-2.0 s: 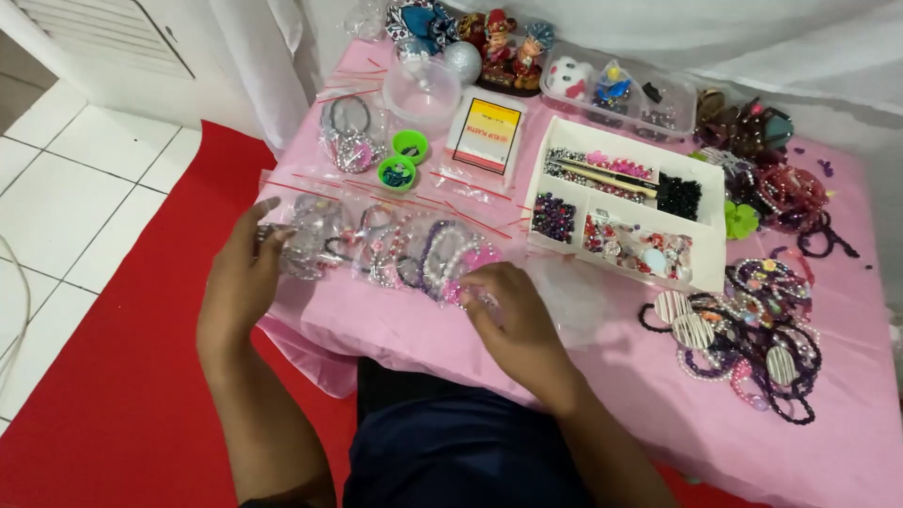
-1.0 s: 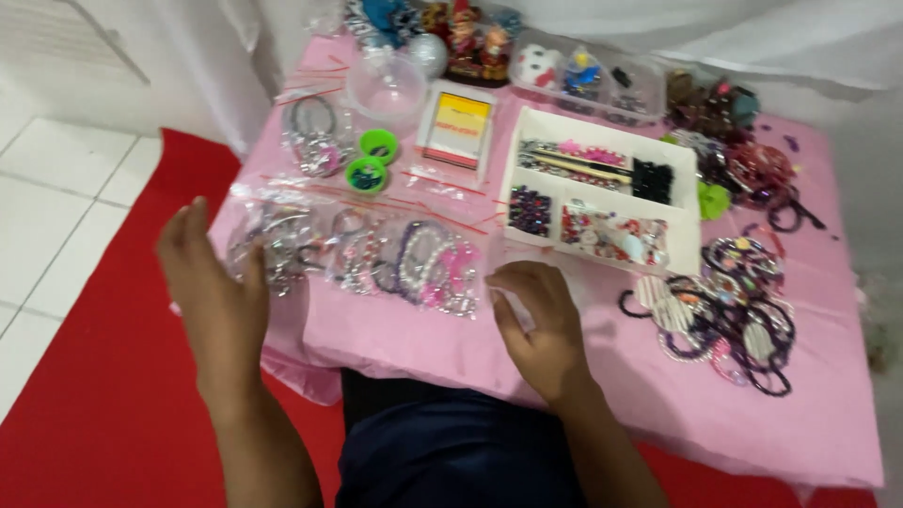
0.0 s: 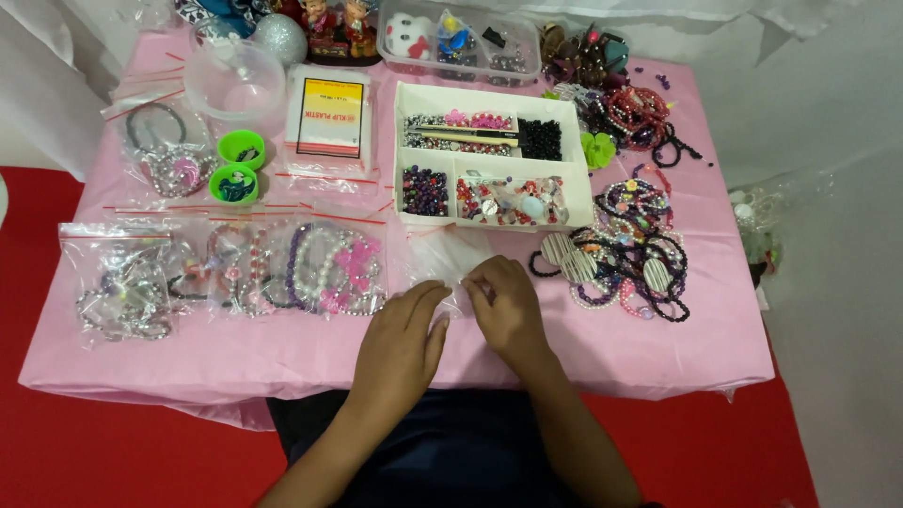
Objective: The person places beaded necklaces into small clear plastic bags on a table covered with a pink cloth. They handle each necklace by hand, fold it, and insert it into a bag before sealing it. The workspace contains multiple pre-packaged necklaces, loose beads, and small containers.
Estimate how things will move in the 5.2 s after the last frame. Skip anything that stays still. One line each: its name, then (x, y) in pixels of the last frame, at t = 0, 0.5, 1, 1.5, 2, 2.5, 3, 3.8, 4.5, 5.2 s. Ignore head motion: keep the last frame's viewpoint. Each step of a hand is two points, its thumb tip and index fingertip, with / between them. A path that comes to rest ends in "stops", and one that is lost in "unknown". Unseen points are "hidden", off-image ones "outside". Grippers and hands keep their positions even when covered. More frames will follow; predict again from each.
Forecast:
small clear zip bag with red seal: (449, 265) (448, 267) (455, 271) (512, 352) (522, 348) (451, 315) stops
left hand: (447, 316)/(448, 288) (437, 315)/(430, 286) (442, 316)/(448, 294) (438, 318)/(438, 277) (465, 337)/(472, 342) (432, 335)/(414, 343) (447, 351)/(447, 336) (458, 354)/(457, 340) (448, 356)/(415, 362) (451, 353)/(408, 355)
right hand: (465, 282)/(470, 282) (458, 299)/(471, 300) (488, 270)/(478, 276) (536, 306)/(541, 312) (555, 292)/(547, 297) (524, 335)/(494, 336) (452, 361)/(462, 330) (462, 347)/(453, 318) (442, 376)/(439, 334) (455, 362)/(453, 328)

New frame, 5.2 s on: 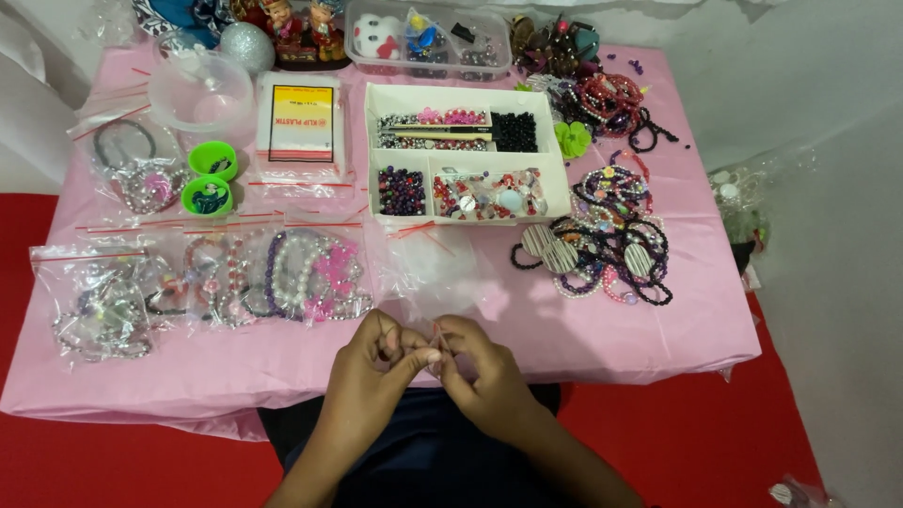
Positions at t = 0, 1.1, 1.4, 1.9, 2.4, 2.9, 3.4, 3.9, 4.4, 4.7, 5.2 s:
small clear zip bag with red seal: (437, 310) (457, 327) (456, 334) (457, 351) (448, 340) (436, 323) (447, 277) (459, 286) stops
black bead necklace with striped discs: (577, 254) (577, 254) (577, 254) (577, 254) (577, 254) (577, 254) (567, 250) (648, 210) (691, 223) (658, 200) (519, 235)
left hand: (435, 351)/(391, 355) (406, 332)/(396, 284) (405, 331)/(396, 344) (407, 345)/(388, 359) (464, 378)/(481, 309) (453, 346)/(452, 305) (467, 330)/(439, 233) (553, 283)/(559, 266) (652, 280)/(627, 286) (533, 200)/(545, 208) (397, 209)/(437, 182)
right hand: (440, 360)/(437, 326) (502, 340)/(488, 327) (507, 341)/(493, 316) (493, 388)/(474, 314) (457, 358)/(447, 341) (452, 356)/(435, 317) (552, 276)/(561, 241) (697, 178)/(691, 178) (774, 187)/(740, 185) (798, 172)/(756, 176) (622, 213)/(597, 212)

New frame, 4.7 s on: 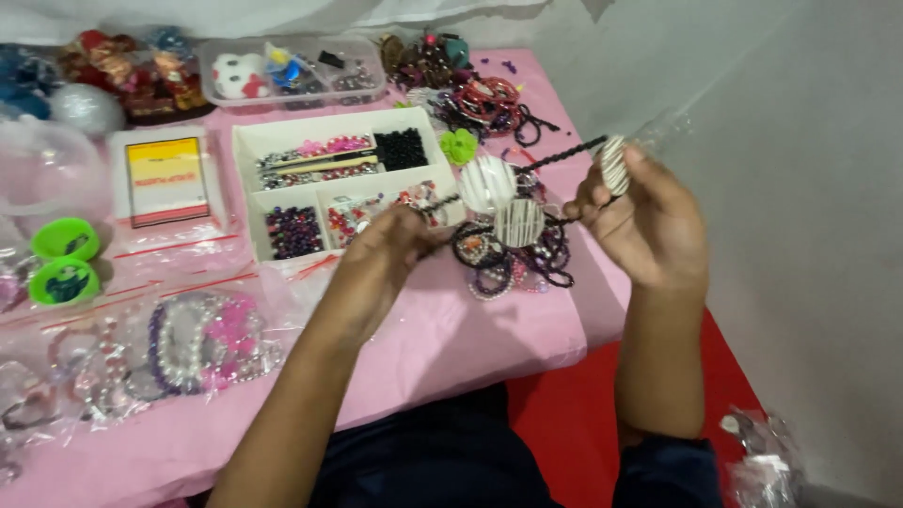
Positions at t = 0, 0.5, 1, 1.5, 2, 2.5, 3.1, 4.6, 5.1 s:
black bead necklace with striped discs: (519, 200) (396, 260) (348, 304) (400, 308) (378, 301) (363, 285) (379, 280) (426, 265) (414, 264)
left hand: (410, 220)/(425, 225) (257, 262)/(301, 224) (285, 309)/(310, 257) (407, 307)/(422, 332) (362, 313)/(356, 314) (332, 277)/(344, 264) (388, 263)/(392, 254) (409, 322)/(419, 299) (399, 311)/(404, 268)
right hand: (630, 153)/(598, 162) (502, 214)/(478, 218) (459, 280)/(441, 280) (482, 370)/(421, 310) (469, 262)/(452, 240) (428, 262)/(409, 260) (364, 319)/(344, 297) (446, 226)/(435, 217) (440, 208)/(424, 211)

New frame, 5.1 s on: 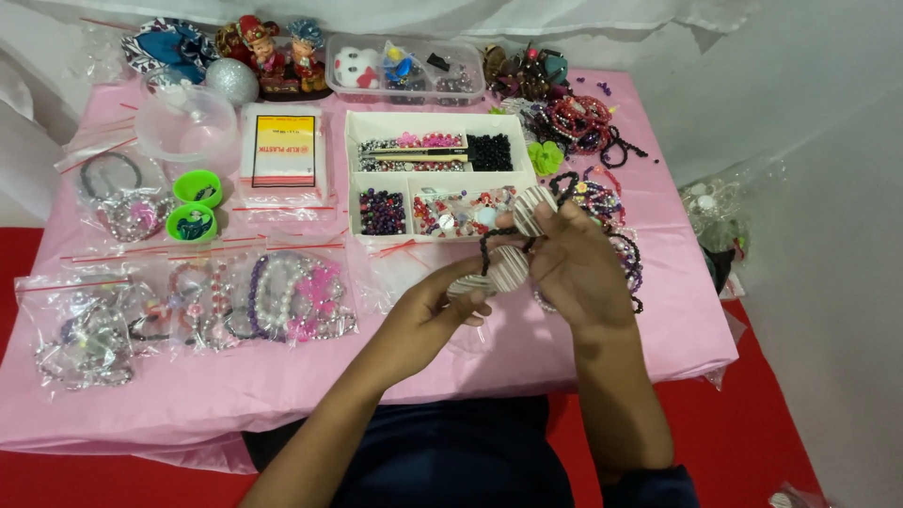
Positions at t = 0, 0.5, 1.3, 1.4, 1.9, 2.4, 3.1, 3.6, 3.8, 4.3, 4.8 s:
black bead necklace with striped discs: (508, 254) (498, 264) (466, 272) (465, 274) (455, 281) (474, 274) (472, 299) (452, 286) (451, 287) (454, 282) (457, 282)
left hand: (480, 297)/(489, 259) (488, 308)/(482, 276) (457, 285)/(461, 272) (451, 281)/(465, 267) (446, 279)/(457, 276) (425, 278)/(448, 270) (468, 305)/(481, 291) (437, 284)/(457, 277) (431, 284)/(450, 278) (451, 280)/(465, 268) (457, 295)/(464, 267)
right hand: (538, 206)/(522, 207) (527, 228)/(520, 230) (497, 265)/(499, 260) (491, 269)/(489, 265) (480, 283)/(478, 269) (539, 249)/(538, 242) (471, 281)/(469, 270) (501, 282)/(476, 258) (504, 277)/(493, 264) (470, 288)/(481, 282) (472, 291)/(474, 261)

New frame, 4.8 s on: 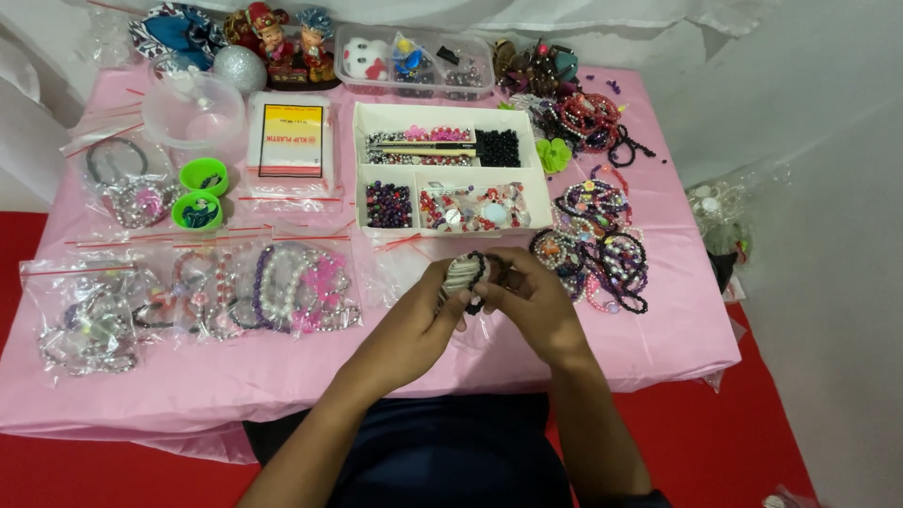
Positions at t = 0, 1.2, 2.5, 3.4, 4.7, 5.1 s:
small clear zip bag with red seal: (463, 319) (463, 319) (455, 293) (456, 300) (459, 323) (462, 334)
black bead necklace with striped discs: (464, 278) (495, 272) (524, 241) (510, 252) (496, 265) (496, 263)
left hand: (465, 291)/(471, 263) (440, 262)/(422, 220) (444, 286)/(448, 274) (455, 285)/(458, 271) (460, 303)/(464, 288) (482, 332)/(480, 282)
right hand: (478, 288)/(481, 257) (513, 259)/(499, 255) (544, 239)/(537, 221) (526, 254)/(518, 231) (516, 231)/(506, 233) (516, 227)/(506, 233)

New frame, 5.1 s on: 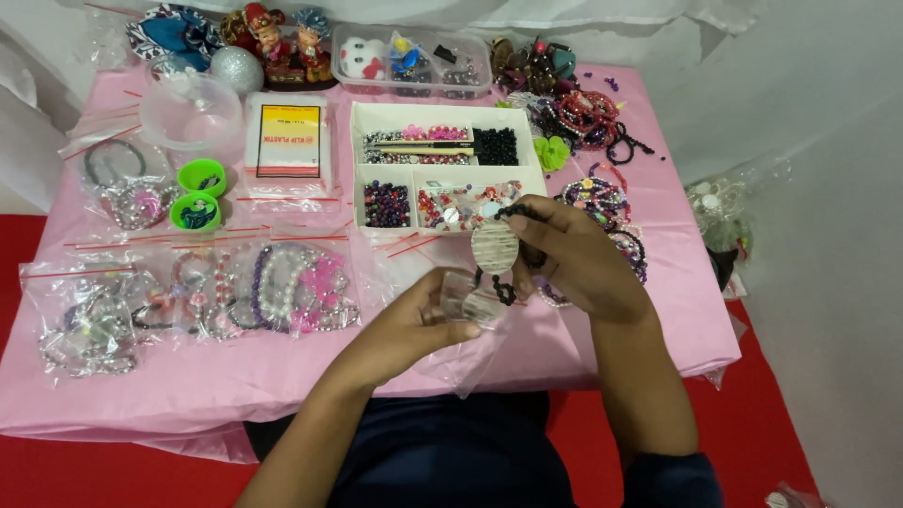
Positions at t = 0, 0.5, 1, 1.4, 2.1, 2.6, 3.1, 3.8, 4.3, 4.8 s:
small clear zip bag with red seal: (459, 332) (456, 324) (453, 317) (452, 316) (458, 318) (455, 311) (443, 304) (447, 302) (441, 303) (441, 309)
black bead necklace with striped discs: (494, 261) (487, 266) (485, 269) (480, 279) (474, 288) (474, 282) (465, 273) (461, 275) (448, 284) (442, 291)
left hand: (480, 330)/(478, 280) (467, 296)/(477, 293) (456, 285)/(455, 282) (457, 289)/(453, 286) (461, 295)/(454, 280) (457, 296)/(454, 274) (434, 284)/(436, 266) (445, 281)/(437, 277) (436, 267)/(430, 268) (438, 270)/(434, 262)
right hand: (513, 225)/(503, 230) (513, 231)/(499, 236) (510, 234)/(503, 240) (495, 254)/(493, 253) (482, 266)/(493, 262) (487, 254)/(484, 244) (480, 256)/(488, 241) (469, 270)/(479, 262) (459, 276)/(463, 263) (473, 250)/(451, 229)

